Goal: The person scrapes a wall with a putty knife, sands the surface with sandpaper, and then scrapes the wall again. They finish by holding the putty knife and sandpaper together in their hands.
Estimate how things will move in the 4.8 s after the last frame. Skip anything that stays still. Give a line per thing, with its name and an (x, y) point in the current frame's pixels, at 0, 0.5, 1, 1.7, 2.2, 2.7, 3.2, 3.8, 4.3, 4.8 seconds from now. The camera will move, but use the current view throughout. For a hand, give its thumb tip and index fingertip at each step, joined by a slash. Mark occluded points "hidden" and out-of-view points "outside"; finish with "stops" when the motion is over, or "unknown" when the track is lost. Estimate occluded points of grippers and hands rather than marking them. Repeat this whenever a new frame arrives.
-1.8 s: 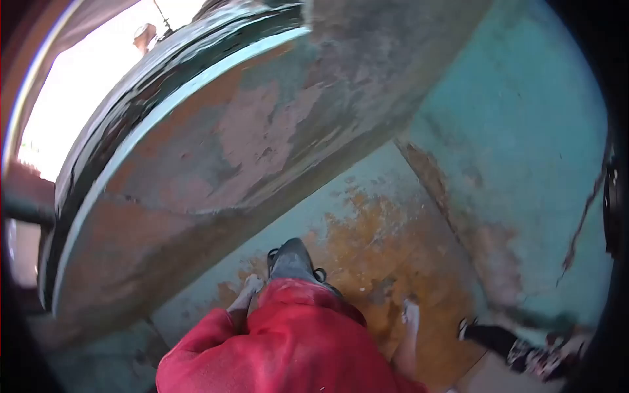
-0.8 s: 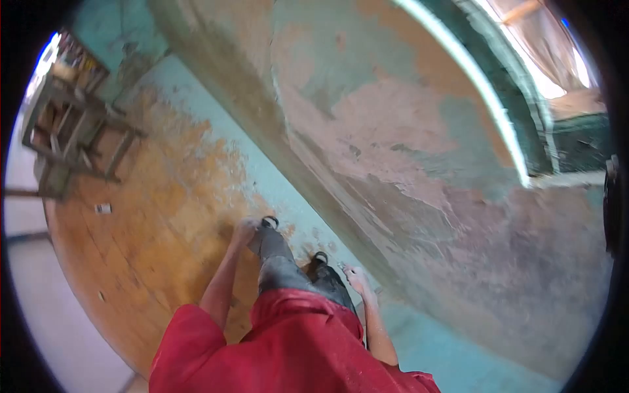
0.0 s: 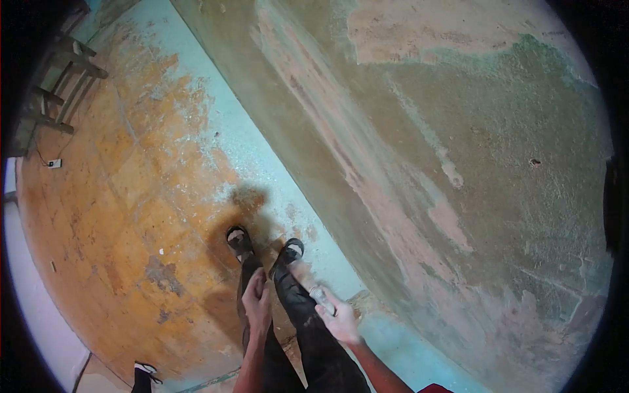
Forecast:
metal putty knife: (313, 289) (321, 217) (320, 108) (304, 69) (268, 33) (278, 34) (283, 46) (276, 45) (284, 63) (289, 70)
folded gray sandpaper: (259, 287) (305, 224) (318, 128) (300, 93) (268, 52) (276, 51) (280, 64) (275, 63) (284, 83) (285, 90)
left hand: (267, 284)/(259, 269) (317, 220)/(294, 184) (326, 127)/(304, 90) (301, 89)/(291, 57) (271, 56)/(272, 46) (276, 55)/(274, 35) (281, 64)/(272, 36) (280, 64)/(269, 45) (287, 82)/(280, 56) (285, 90)/(275, 59)
right hand: (319, 306)/(323, 288) (322, 261)/(336, 228) (321, 171)/(336, 143) (289, 106)/(305, 102) (258, 68)/(273, 74) (268, 72)/(287, 75) (269, 82)/(290, 89) (267, 87)/(287, 85) (271, 93)/(289, 98) (270, 107)/(290, 107)

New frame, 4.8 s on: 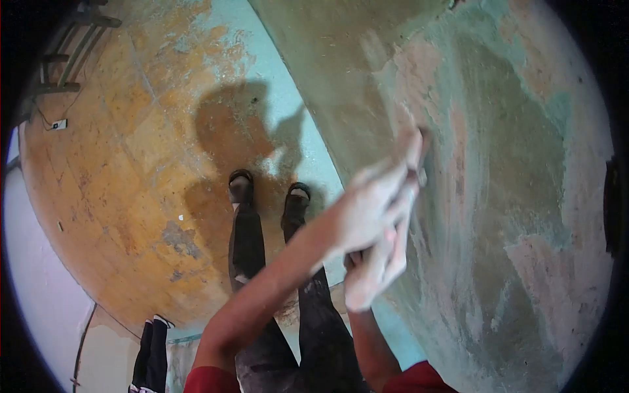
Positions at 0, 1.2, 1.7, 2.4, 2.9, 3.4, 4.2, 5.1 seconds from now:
metal putty knife: (422, 153) (400, 83) (424, 176) (417, 208) (425, 153) (456, 208) (447, 115) (449, 92)
folded gray sandpaper: (411, 185) (394, 112) (416, 203) (410, 234) (419, 182) (446, 239) (434, 150) (431, 129)
left hand: (409, 181)/(406, 120) (405, 123)/(400, 107) (419, 203)/(419, 146) (409, 236)/(410, 187) (424, 208)/(415, 162) (444, 227)/(447, 172) (444, 163)/(438, 136) (437, 158)/(436, 129)
right hand: (397, 224)/(401, 189) (396, 172)/(392, 144) (403, 239)/(409, 207) (398, 262)/(403, 233) (416, 244)/(414, 209) (429, 271)/(438, 227) (425, 227)/(431, 182) (414, 211)/(424, 164)

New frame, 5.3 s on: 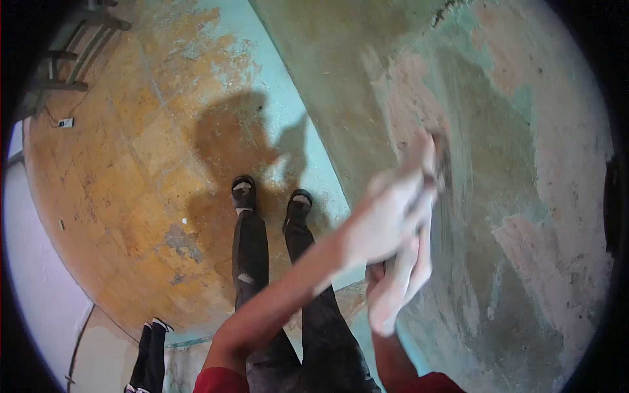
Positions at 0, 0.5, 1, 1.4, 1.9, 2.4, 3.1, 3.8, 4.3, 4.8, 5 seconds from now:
metal putty knife: (438, 161) (428, 155) (435, 130) (448, 120) (396, 201) (413, 304) (535, 268) (531, 280) (544, 246) (546, 237) (543, 172)
folded gray sandpaper: (425, 190) (411, 186) (428, 164) (438, 154) (399, 213) (248, 269) (512, 318) (512, 315) (530, 289) (533, 281) (526, 218)
left hand: (429, 191)/(428, 178) (414, 185)/(413, 153) (434, 183)/(428, 132) (445, 184)/(447, 120) (393, 216)/(395, 179) (265, 271)/(260, 265) (503, 316)/(548, 248) (510, 311)/(538, 243) (524, 291)/(546, 212) (535, 267)/(539, 192) (533, 235)/(524, 157)
right hand: (416, 233)/(422, 197) (399, 220)/(406, 191) (411, 229)/(410, 204) (426, 226)/(420, 189) (396, 254)/(402, 223) (401, 329)/(418, 292) (466, 352)/(491, 298) (466, 361)/(496, 307) (485, 348)/(494, 287) (494, 343)/(501, 282) (494, 326)/(507, 261)

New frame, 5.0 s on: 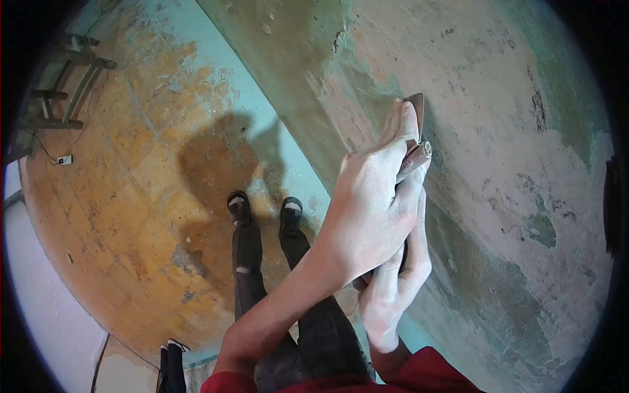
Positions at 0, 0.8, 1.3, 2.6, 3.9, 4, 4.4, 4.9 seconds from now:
metal putty knife: (418, 125) (347, 247) (353, 252) (363, 278) (365, 280) (365, 280) (371, 282) (370, 284)
folded gray sandpaper: (414, 161) (315, 269) (335, 274) (371, 153) (377, 137) (392, 147) (390, 173) (359, 137)
left hand: (420, 170)/(404, 121) (321, 246)/(333, 243) (328, 271)/(339, 268) (356, 122)/(349, 124) (353, 94)/(355, 106) (367, 109)/(369, 124) (373, 141)/(375, 157) (372, 130)/(374, 144)
right hand: (405, 243)/(420, 200) (342, 273)/(351, 245) (341, 282)/(345, 259) (358, 295)/(360, 286) (360, 294)/(364, 289) (361, 294)/(364, 288) (363, 293)/(365, 283) (361, 291)/(364, 279)

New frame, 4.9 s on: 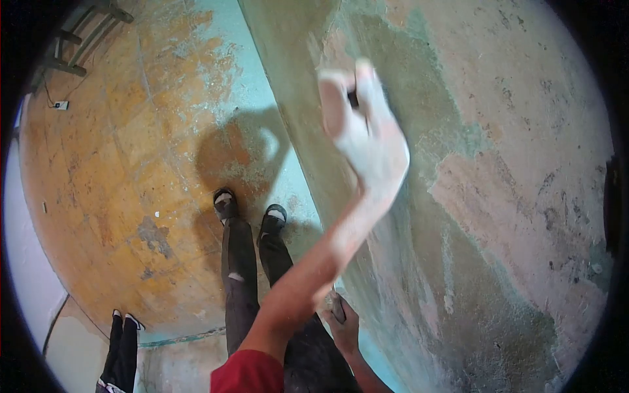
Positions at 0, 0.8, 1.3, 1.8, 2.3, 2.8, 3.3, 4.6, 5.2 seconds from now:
metal putty knife: (337, 305) (335, 290) (344, 301) (349, 315) (349, 307) (349, 306) (336, 313) (342, 321) (346, 309)
folded gray sandpaper: (355, 99) (384, 229) (337, 91) (390, 204) (323, 39) (283, 64) (259, 252) (378, 186) (330, 162)
left hand: (376, 92)/(375, 115) (383, 169)/(383, 184) (360, 84)/(363, 110) (384, 134)/(383, 137) (334, 35)/(341, 55) (273, 56)/(286, 68) (251, 225)/(257, 235) (378, 152)/(368, 148) (333, 150)/(321, 150)
right hand: (324, 311)/(331, 298) (331, 314)/(332, 305) (336, 319)/(337, 313) (338, 322)/(341, 318) (339, 327)/(343, 316) (338, 323)/(341, 322) (327, 328)/(330, 318) (333, 324)/(336, 314) (336, 326)/(341, 315)

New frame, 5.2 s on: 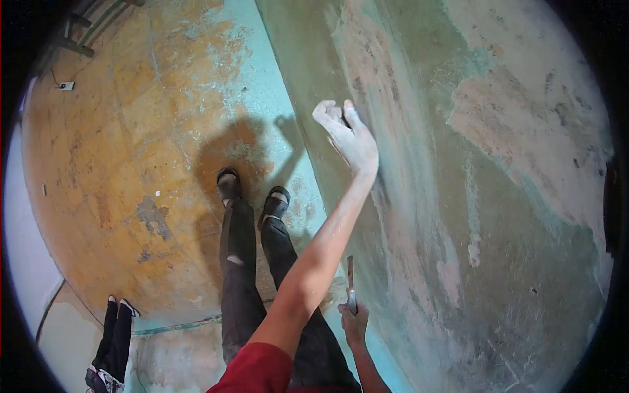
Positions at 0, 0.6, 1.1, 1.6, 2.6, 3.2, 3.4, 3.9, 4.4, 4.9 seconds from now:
metal putty knife: (352, 289) (284, 306) hidden hidden hidden hidden hidden (166, 44) outside outside
folded gray sandpaper: (344, 120) (237, 347) (96, 378) hidden hidden hidden hidden (49, 99) (373, 238) (408, 153)
left hand: (347, 107)/(335, 108) (240, 305)/(255, 317) unknown
right hand: (341, 307)/(346, 295) (293, 328)/(294, 299) unknown

